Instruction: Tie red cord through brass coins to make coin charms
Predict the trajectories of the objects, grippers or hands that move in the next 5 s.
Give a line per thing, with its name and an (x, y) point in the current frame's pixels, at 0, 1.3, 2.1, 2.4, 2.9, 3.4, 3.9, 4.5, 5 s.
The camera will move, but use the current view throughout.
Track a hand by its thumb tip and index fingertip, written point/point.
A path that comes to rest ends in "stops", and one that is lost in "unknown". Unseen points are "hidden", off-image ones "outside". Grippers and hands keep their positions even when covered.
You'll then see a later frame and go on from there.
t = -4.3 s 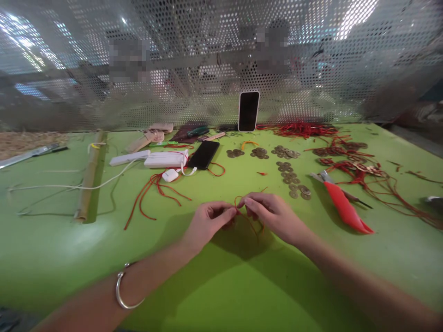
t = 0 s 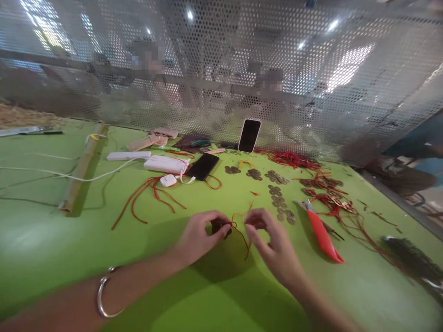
brass coin charm with red cord: (223, 229) (244, 237) (210, 221) (209, 225) stops
red utility knife: (321, 232) (321, 232) (321, 231) (320, 231) (325, 205) (325, 201) (341, 231) (330, 240) (335, 241)
short red cord piece: (255, 194) (255, 194) (255, 194) (255, 194) (255, 194) (262, 207) (271, 235) stops
left hand: (230, 226)/(230, 228) (239, 258)/(253, 255) (220, 221)/(218, 216) (241, 195)/(243, 195) (249, 192)/(248, 194) (257, 205)/(259, 207) (261, 231)/(266, 233) (262, 235)/(268, 234) (265, 240)/(268, 235)
right hand: (242, 229)/(240, 223) (239, 234)/(237, 236) (287, 209)/(293, 203) (310, 225)/(315, 215) (332, 197)/(313, 182) (333, 197)/(304, 185) (316, 222)/(307, 212) (299, 235)/(297, 232) (301, 235)/(299, 233)

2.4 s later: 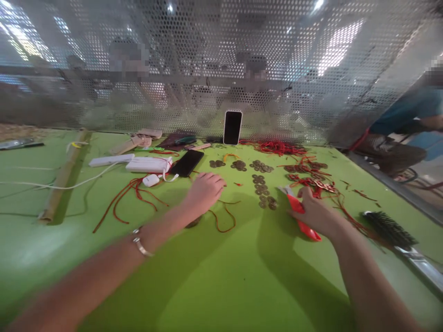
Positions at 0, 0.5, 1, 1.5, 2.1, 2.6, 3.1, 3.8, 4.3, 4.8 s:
red utility knife: (301, 215) (297, 189) (298, 185) (310, 212) (303, 222) (308, 222) (308, 226) stops
short red cord piece: (238, 184) (238, 184) (244, 198) (250, 224) stops
left hand: (222, 188)/(224, 188) (232, 185)/(231, 187) (240, 197)/(241, 199) (241, 221)/(248, 222) (242, 225)/(249, 223) (245, 229)/(248, 224) (245, 229)/(248, 226) (245, 228)/(249, 224) (248, 225)/(246, 225) (244, 223)/(249, 223)
right hand: (291, 210)/(297, 200) (303, 181)/(287, 168) (305, 180)/(280, 172) (287, 206)/(282, 198) (276, 221)/(275, 219) (278, 220)/(276, 219) (279, 224)/(276, 223) (276, 225)/(273, 222) (275, 224)/(271, 223) (278, 224)/(276, 222)

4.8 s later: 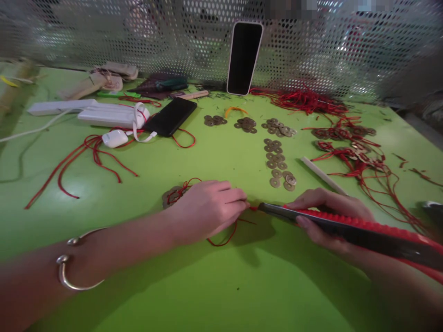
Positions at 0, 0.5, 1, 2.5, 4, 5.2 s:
red utility knife: (353, 231) (352, 240) (351, 206) (344, 195) (371, 194) (337, 197)
short red cord piece: (253, 207) (252, 205) (253, 205) (253, 209) (255, 205) (260, 213)
left hand: (241, 209)/(249, 208) (240, 211)/(249, 207) (243, 209)/(248, 208) (242, 211)/(247, 208) (250, 228)/(258, 216) (255, 245)/(259, 224)
right hand: (297, 216)/(293, 214) (293, 219)/(287, 214) (292, 198)/(293, 197) (289, 191)/(297, 199) (320, 180)/(323, 180) (298, 197)/(302, 200)

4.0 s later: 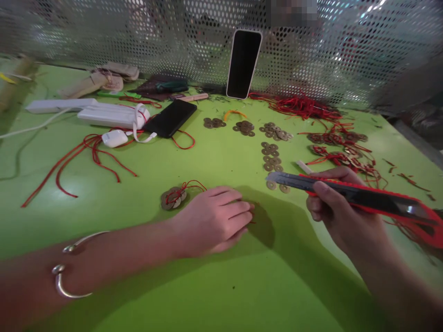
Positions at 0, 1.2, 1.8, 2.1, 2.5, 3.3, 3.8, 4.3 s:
red utility knife: (360, 197) (329, 200) (333, 199) (333, 200) (334, 200) (338, 206) (357, 212) (361, 214)
short red cord piece: (252, 207) (256, 214) stops
left hand: (247, 228)/(255, 217) (251, 245)/(256, 224) (250, 246)/(254, 223) (251, 248)/(255, 224) (249, 247)/(255, 225) (250, 246)/(255, 227) (249, 244)/(256, 224) (248, 245)/(257, 223)
right hand: (313, 183)/(316, 184) (293, 199)/(297, 202) (296, 198)/(302, 204) (297, 198)/(301, 202) (295, 198)/(301, 204) (291, 205)/(302, 210) (297, 207)/(312, 216) (297, 207)/(311, 216)

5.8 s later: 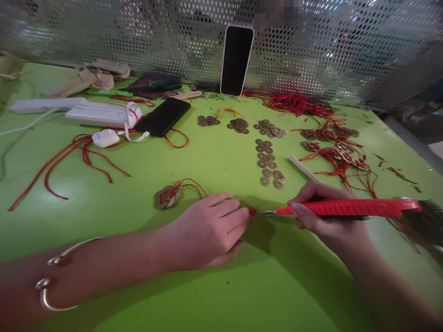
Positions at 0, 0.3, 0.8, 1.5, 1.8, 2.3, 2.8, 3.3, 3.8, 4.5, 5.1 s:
red utility knife: (342, 208) (347, 208) (345, 207) (341, 211) (342, 206) (344, 206) (344, 212) (351, 211) (345, 209) (351, 211) (374, 189)
left hand: (243, 241)/(249, 220) (244, 241)/(249, 220) (244, 240)/(250, 219) (243, 240)/(250, 220) (242, 241)/(249, 221) (242, 241)/(251, 221) (242, 240)/(249, 222) (244, 240)/(249, 221) (245, 240)/(250, 220) (245, 241)/(249, 221) (250, 219)/(251, 211)
right hand: (286, 208)/(296, 212) (288, 205)/(297, 211) (286, 206)/(298, 212) (288, 206)/(298, 211) (285, 206)/(297, 212) (287, 206)/(298, 212) (289, 205)/(299, 211) (290, 206)/(301, 214) (288, 208)/(298, 214) (289, 207)/(298, 213) (329, 176)/(327, 184)

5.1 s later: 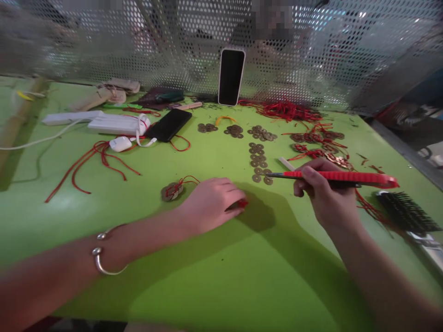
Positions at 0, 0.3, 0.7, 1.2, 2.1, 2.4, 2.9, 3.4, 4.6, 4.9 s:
red utility knife: (334, 177) (338, 179) (324, 180) (303, 185) (300, 189) (303, 188) (308, 186) (302, 191) stops
short red cord piece: (242, 203) (243, 199) (236, 192) (242, 193) stops
left hand: (242, 209)/(243, 203) (244, 204)/(244, 204) (234, 188)/(232, 185) (233, 213)/(240, 200) stops
right hand: (301, 169)/(302, 176) (305, 170)/(304, 174) (297, 176)/(295, 185) (271, 183)/(278, 190) (271, 187)/(277, 190) (271, 185)/(276, 189) (271, 186)/(281, 191) stops

